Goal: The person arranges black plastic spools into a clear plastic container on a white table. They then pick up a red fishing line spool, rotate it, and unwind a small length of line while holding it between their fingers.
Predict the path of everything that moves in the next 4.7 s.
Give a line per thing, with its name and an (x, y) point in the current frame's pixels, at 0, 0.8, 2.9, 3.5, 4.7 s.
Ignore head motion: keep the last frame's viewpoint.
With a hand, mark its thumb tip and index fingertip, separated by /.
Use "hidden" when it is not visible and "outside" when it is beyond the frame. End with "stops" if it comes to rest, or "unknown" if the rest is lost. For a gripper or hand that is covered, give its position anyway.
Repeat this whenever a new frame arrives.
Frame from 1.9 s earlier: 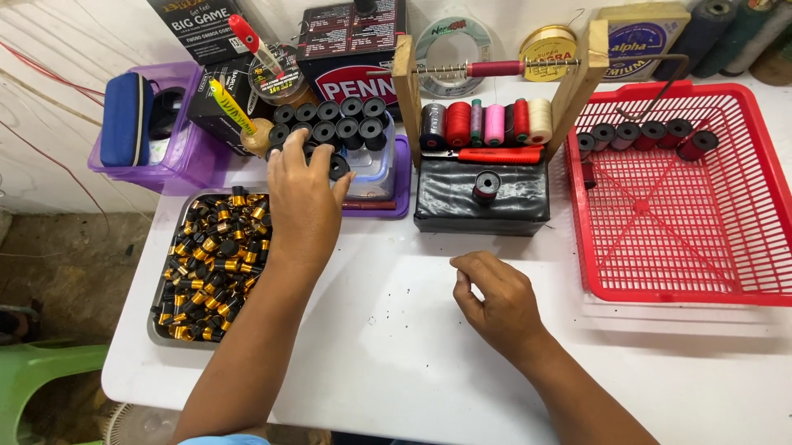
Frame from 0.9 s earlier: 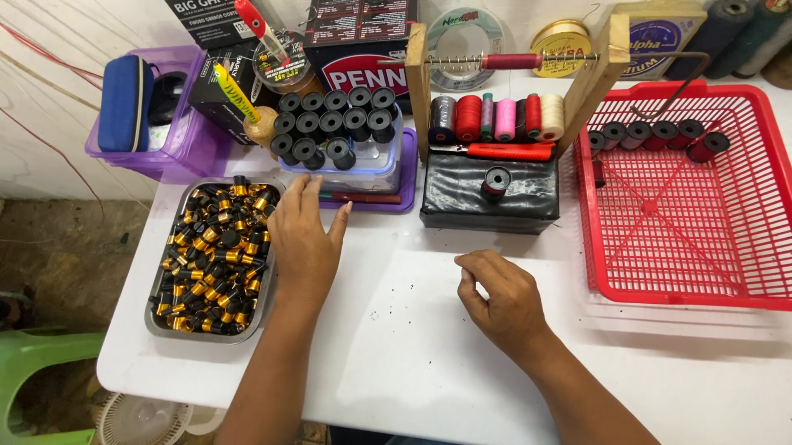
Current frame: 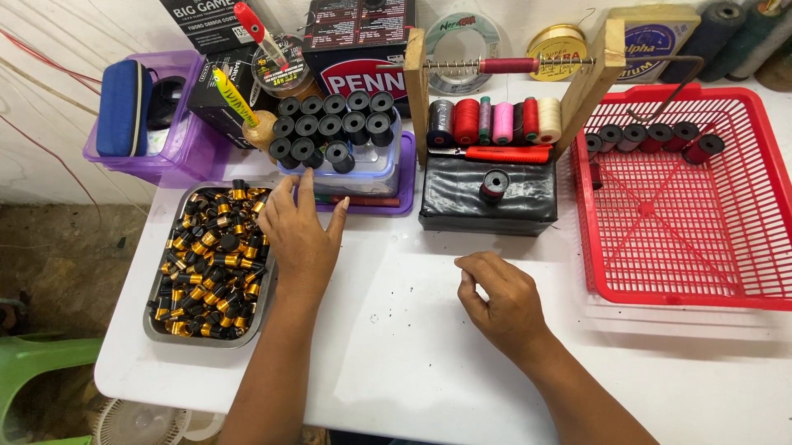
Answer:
black plastic spool: (372, 2) hidden outside (371, 152) (364, 149)
left hand: (343, 201)/(310, 174) (383, 208)/(361, 175) outside (373, 164)/(371, 143) (369, 161)/(357, 144)
right hand: (466, 270)/(457, 267) (465, 270)/(456, 269) (457, 286)/(449, 283) stops

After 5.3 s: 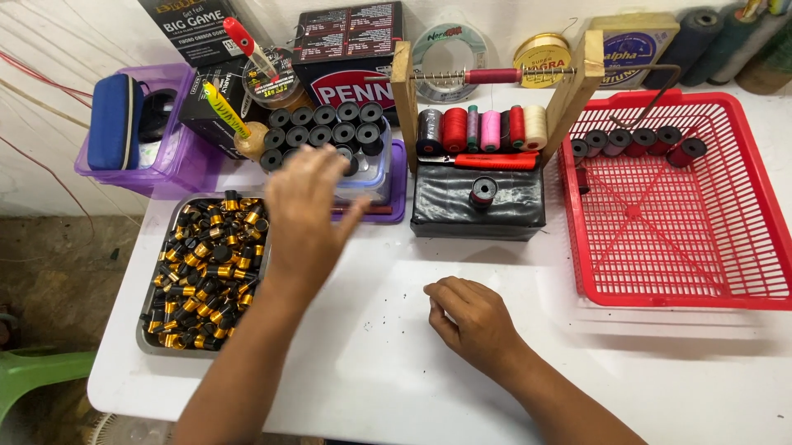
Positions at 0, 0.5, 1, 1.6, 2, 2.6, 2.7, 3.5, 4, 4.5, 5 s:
black spool with dark line: (582, 182) (582, 182) (582, 182) (582, 182) (582, 182) (583, 188) (581, 188) (588, 179) (585, 177) (607, 150) (596, 146)
left hand: (371, 201)/(345, 159) (431, 266)/(431, 248) (425, 264)/(430, 253) (425, 267)/(428, 257) (429, 278)/(434, 266) (428, 279)/(432, 269) (428, 279)/(432, 269) (433, 282)/(435, 272) (434, 285)/(435, 272) (437, 287)/(439, 273) (439, 290)/(439, 275)
right hand: (440, 297)/(429, 295) (428, 296)/(424, 296) (428, 293)/(423, 296) (437, 302)/(423, 293) outside/(786, 190) (586, 201)/(581, 175) (585, 196)/(580, 179) (590, 202)/(592, 175) (581, 194)/(595, 172) (601, 159)/(619, 144) (589, 156)/(602, 144)

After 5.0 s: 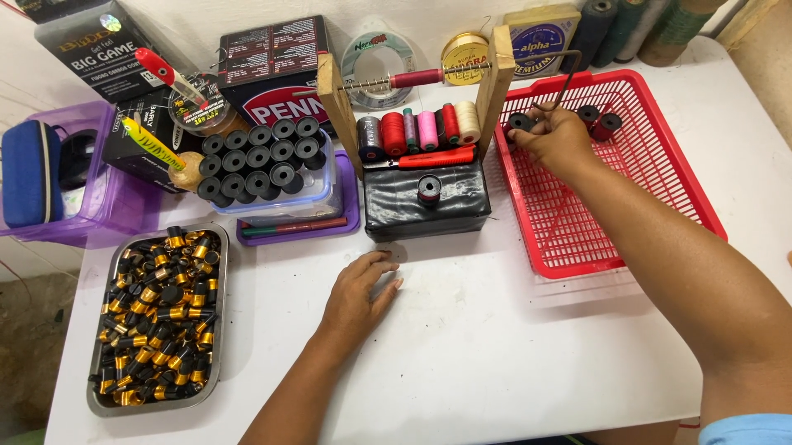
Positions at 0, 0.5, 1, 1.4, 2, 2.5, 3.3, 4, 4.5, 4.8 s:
red fishing line spool: (428, 190) (428, 190) (428, 190) (428, 190) (425, 186) (431, 259) (430, 280) (436, 270) (438, 267) (432, 274)
left hand: (398, 280)/(397, 265) (398, 280)/(397, 264) (399, 279)/(398, 264) (398, 282)/(395, 264) (385, 271)/(385, 256) (371, 265)/(379, 251) (399, 249)/(410, 240) (436, 280)/(431, 248) (438, 281)/(432, 248) (417, 258)/(423, 232)
right hand: (516, 133)/(527, 121) (517, 136)/(526, 122) (521, 136)/(531, 119) (560, 147)/(569, 139) (428, 194)/(415, 166) (444, 264)/(434, 233) (440, 295)/(441, 262) (471, 251)/(471, 232) (452, 274)/(449, 244) (446, 287)/(445, 256)

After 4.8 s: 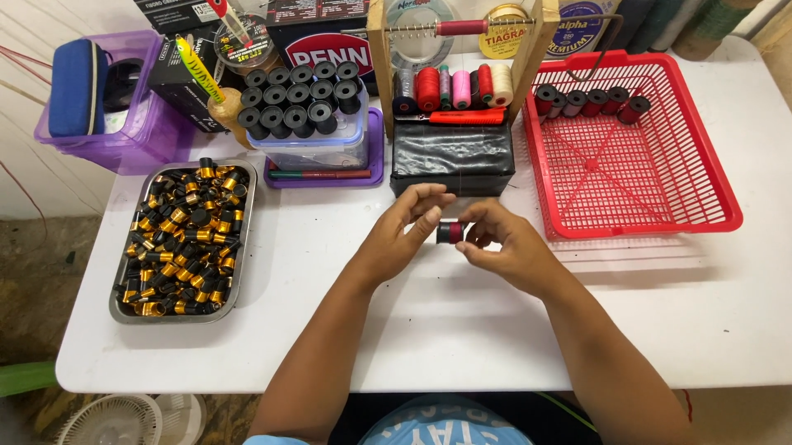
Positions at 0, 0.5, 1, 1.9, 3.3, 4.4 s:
red fishing line spool: (450, 232) (448, 228) (462, 208) (477, 197) (463, 215) (480, 198)
left hand: (440, 211)/(446, 192) (431, 213)/(446, 180) (446, 227)/(453, 184) (432, 202)/(441, 203) (433, 207)/(442, 186) (436, 213)/(437, 208)
right hand: (461, 251)/(463, 221) (456, 248)/(460, 220) (463, 232)/(475, 206) (476, 217)/(490, 192) (464, 233)/(469, 207) (483, 213)/(491, 192)

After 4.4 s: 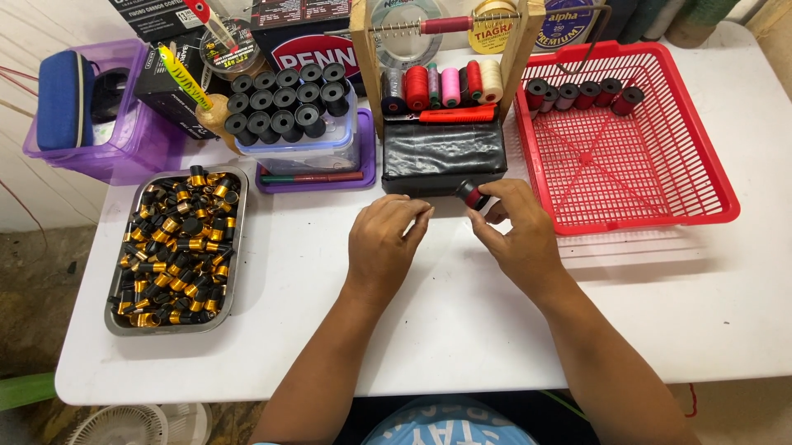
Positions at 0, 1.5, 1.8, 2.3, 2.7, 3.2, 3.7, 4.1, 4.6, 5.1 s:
red fishing line spool: (471, 195) (440, 262) (450, 234) (470, 206) (480, 195) (480, 202) (465, 232) (449, 272) (465, 224) (486, 201)
left hand: (426, 212)/(428, 207) (409, 201)/(415, 190) (416, 209)/(411, 213) (432, 227)/(431, 231) (448, 235)/(447, 229) (447, 231)/(452, 219) (432, 222)/(446, 209) (405, 206)/(415, 190) (406, 226)/(409, 224) (423, 236)/(427, 235)
right hand: (474, 211)/(481, 189) (456, 271)/(445, 250) (456, 249)/(455, 221) (472, 224)/(477, 195) (486, 215)/(494, 188) (488, 223)/(492, 194) (478, 248)/(474, 216) (461, 280)/(449, 257) (471, 243)/(468, 214) (487, 221)/(494, 192)

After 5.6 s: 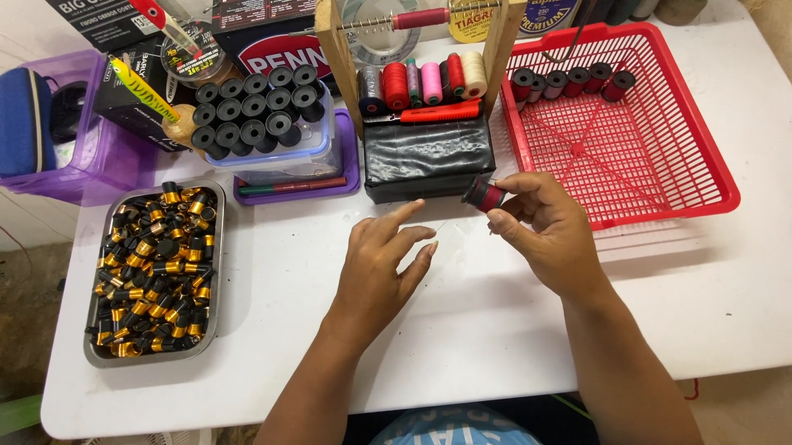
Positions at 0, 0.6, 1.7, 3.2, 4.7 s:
red fishing line spool: (484, 195) (473, 218) (448, 237) (474, 208) (448, 235)
left hand: (432, 246)/(434, 236) (427, 241)/(438, 226) (402, 234)/(403, 235) (431, 246)/(437, 226) (395, 241)/(396, 244)
right hand: (493, 215)/(499, 185) (490, 234)/(487, 204) (457, 256)/(450, 226) (487, 226)/(488, 198) (456, 254)/(450, 223)

